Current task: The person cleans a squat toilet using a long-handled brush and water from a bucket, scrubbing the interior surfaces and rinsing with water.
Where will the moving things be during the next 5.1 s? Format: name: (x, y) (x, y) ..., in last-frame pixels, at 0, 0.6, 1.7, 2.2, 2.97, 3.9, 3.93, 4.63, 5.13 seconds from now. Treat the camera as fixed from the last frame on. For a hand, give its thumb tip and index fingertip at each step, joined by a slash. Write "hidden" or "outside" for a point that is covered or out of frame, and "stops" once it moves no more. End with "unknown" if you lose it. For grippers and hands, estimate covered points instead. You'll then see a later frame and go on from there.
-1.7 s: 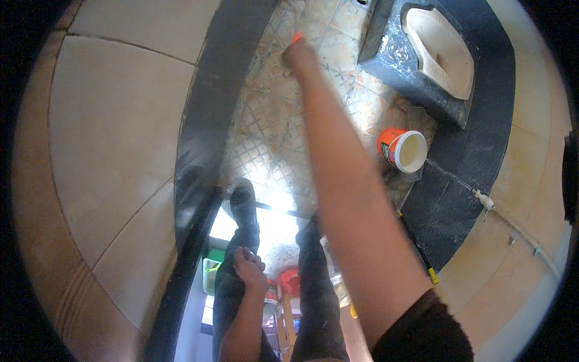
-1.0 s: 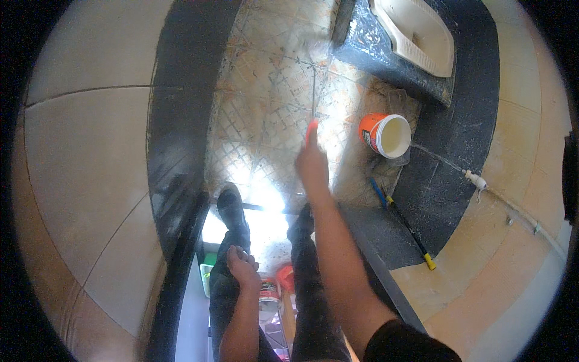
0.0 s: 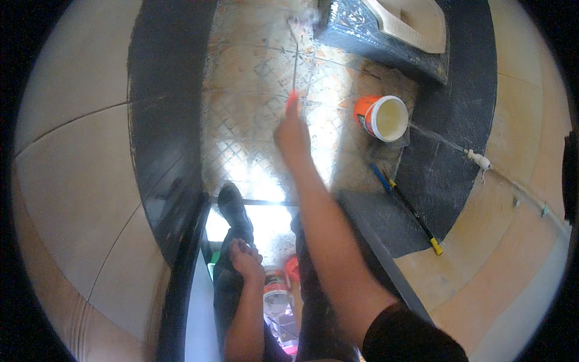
paint roller with orange handle: (294, 93) (311, 143) (291, 169) (344, 27) (430, 231) (427, 226) (430, 228) (431, 237) (431, 237)
left hand: (234, 240)/(243, 244) (235, 233)/(241, 235) (237, 235)/(245, 239) (233, 234)/(239, 238) (247, 254)/(251, 256) (250, 259)/(254, 264) (250, 259)/(255, 264) (253, 261)/(259, 266) (260, 260)/(266, 264)
right hand: (288, 121)/(298, 93) (311, 175)/(319, 145) (288, 202)/(297, 173) (341, 52)/(343, 53) (435, 240)/(438, 238) (431, 232)/(432, 225) (429, 232)/(431, 224) (429, 208)/(434, 202) (471, 148)/(462, 152)

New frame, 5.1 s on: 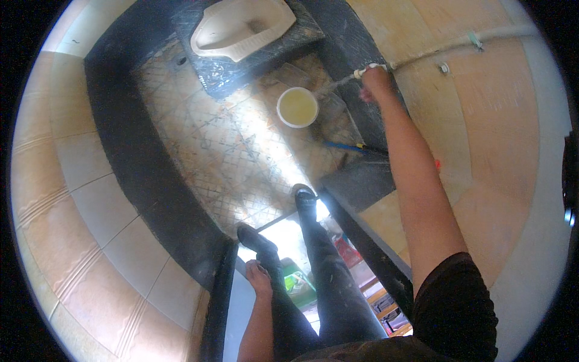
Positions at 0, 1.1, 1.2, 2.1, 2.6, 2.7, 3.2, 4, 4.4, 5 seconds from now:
orange and white bucket: (297, 108) (298, 109) (295, 109) (231, 74) (251, 90) (261, 82) (254, 67) (290, 41) (295, 90) (271, 211)
left hand: (255, 263)/(261, 264) (286, 113)/(277, 111) (281, 112)/(275, 110) (209, 70)/(208, 76) (228, 66)/(230, 68) (233, 55)/(236, 58) (231, 56)/(231, 54) (258, 17)/(261, 18) (260, 77)/(254, 67) (247, 193)/(244, 189)
right hand: (367, 69)/(366, 79) (315, 101)/(321, 102) (312, 100)/(317, 102) (252, 57)/(254, 58) (276, 73)/(279, 73) (279, 64)/(281, 65) (280, 53)/(281, 50) (317, 12)/(316, 11) (328, 81)/(328, 73) (294, 186)/(297, 181)

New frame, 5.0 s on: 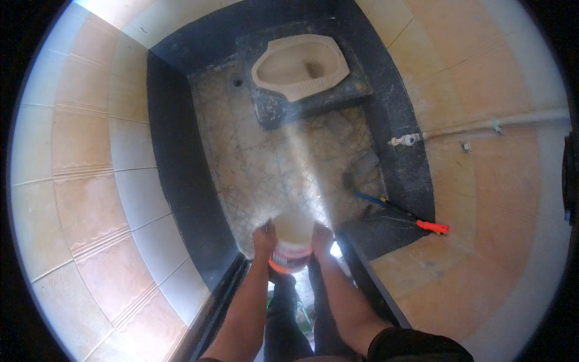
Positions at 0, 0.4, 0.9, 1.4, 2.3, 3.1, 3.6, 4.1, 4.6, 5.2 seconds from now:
orange and white bucket: (292, 241) (314, 154) (287, 219) (295, 235) (340, 156) stops
blue-handled toilet brush: (366, 197) (366, 197) (366, 197) (366, 197) (363, 185) (362, 193) (386, 201) (361, 192) (378, 107) (349, 45)
left hand: (277, 221)/(274, 217) (288, 122)/(286, 126) (265, 217)/(259, 206) (278, 236)/(268, 226) (294, 274)/(290, 269) (285, 269)/(285, 267) (289, 291)/(291, 285) (227, 303)/(231, 302) (228, 274)/(230, 277) (205, 200)/(209, 209)
right hand: (318, 224)/(321, 220) (341, 126)/(340, 125) (313, 216)/(317, 208) (311, 240)/(314, 235) (359, 192)/(366, 184) (364, 196)/(367, 192) (381, 209)/(383, 207) (361, 208)/(363, 209) (381, 125)/(385, 119) (354, 59)/(355, 60)

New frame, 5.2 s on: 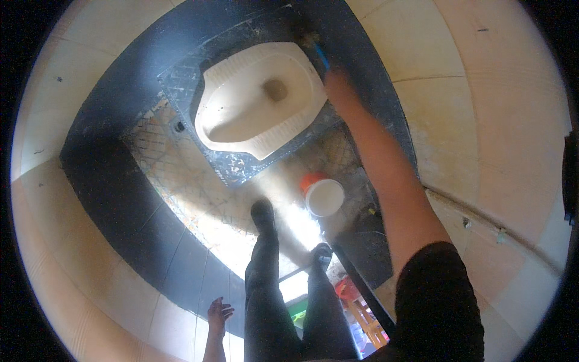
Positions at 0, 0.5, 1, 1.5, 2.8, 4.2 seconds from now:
blue-handled toilet brush: (321, 55) (303, 24) (304, 24) (202, 66) (298, 39) (229, 69)
left hand: (221, 301)/(224, 299) (221, 296)/(224, 295) (224, 294)/(228, 292) (229, 305)/(233, 303) (227, 311)/(231, 308) (233, 306)/(239, 304)
right hand: (336, 85)/(336, 84) (314, 45)/(316, 49) (293, 49)/(297, 49) (245, 83)/(247, 83) (302, 53)/(307, 50) (263, 79)/(266, 77)

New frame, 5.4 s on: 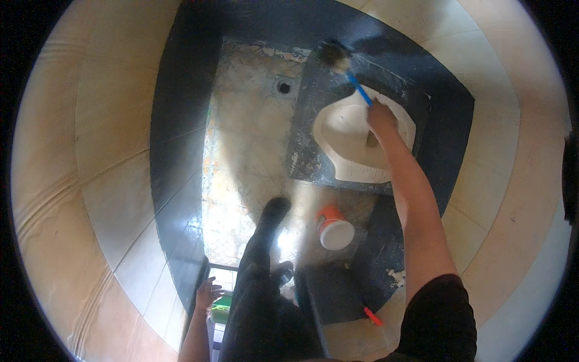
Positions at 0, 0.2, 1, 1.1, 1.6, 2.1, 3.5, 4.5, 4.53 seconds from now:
blue-handled toilet brush: (356, 84) (379, 95) (353, 68) (350, 76) (347, 70) (339, 55) (307, 73) (308, 65) (305, 80)
left hand: (211, 281)/(215, 280) (212, 286)/(217, 286) (219, 270)/(223, 268) (217, 272)/(220, 271) (209, 270)/(213, 271) (201, 294)/(206, 292) (232, 313)/(241, 313) stops
right hand: (372, 105)/(374, 104) (379, 119)/(381, 118) (362, 103)/(363, 89) (363, 112)/(364, 95) (365, 97)/(363, 86) (362, 71)/(362, 68) (327, 87)/(330, 82) (315, 97)/(321, 92) (312, 103)/(317, 99)

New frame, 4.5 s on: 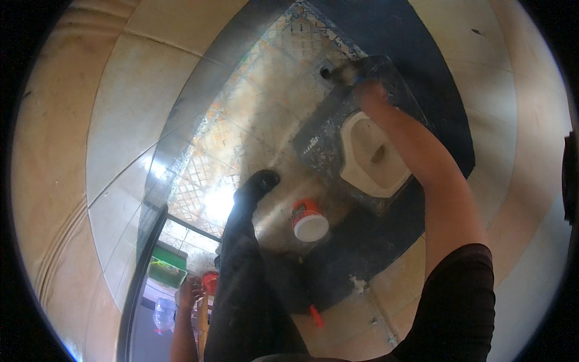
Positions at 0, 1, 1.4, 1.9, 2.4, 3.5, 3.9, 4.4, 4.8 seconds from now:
paint roller with orange handle: (313, 309) (313, 309) (313, 309) (313, 309) (313, 309) (313, 309) (302, 310) (310, 317) (307, 328)
blue-handled toilet brush: (358, 80) (334, 212) (314, 154) (290, 290) (320, 302) (305, 308) stops
black pole with yellow ends: (307, 286) (307, 286) (307, 286) (307, 286) (307, 286) (317, 295) (324, 295) (321, 297) (298, 285)
left hand: (187, 279)/(196, 279) (165, 273)/(169, 272) (174, 262)/(175, 261) (146, 291)/(144, 283) (162, 299)/(162, 291) (262, 314)/(260, 299) (300, 326)/(307, 320) (297, 319)/(304, 313) (248, 301)/(248, 292)
right hand: (354, 102)/(358, 100) (323, 214)/(320, 211) (307, 184)/(309, 178) (279, 288)/(280, 288) (319, 298)/(322, 296) (327, 308)/(329, 306) (336, 308)/(339, 305) (331, 309)/(335, 309) (311, 313)/(315, 309)

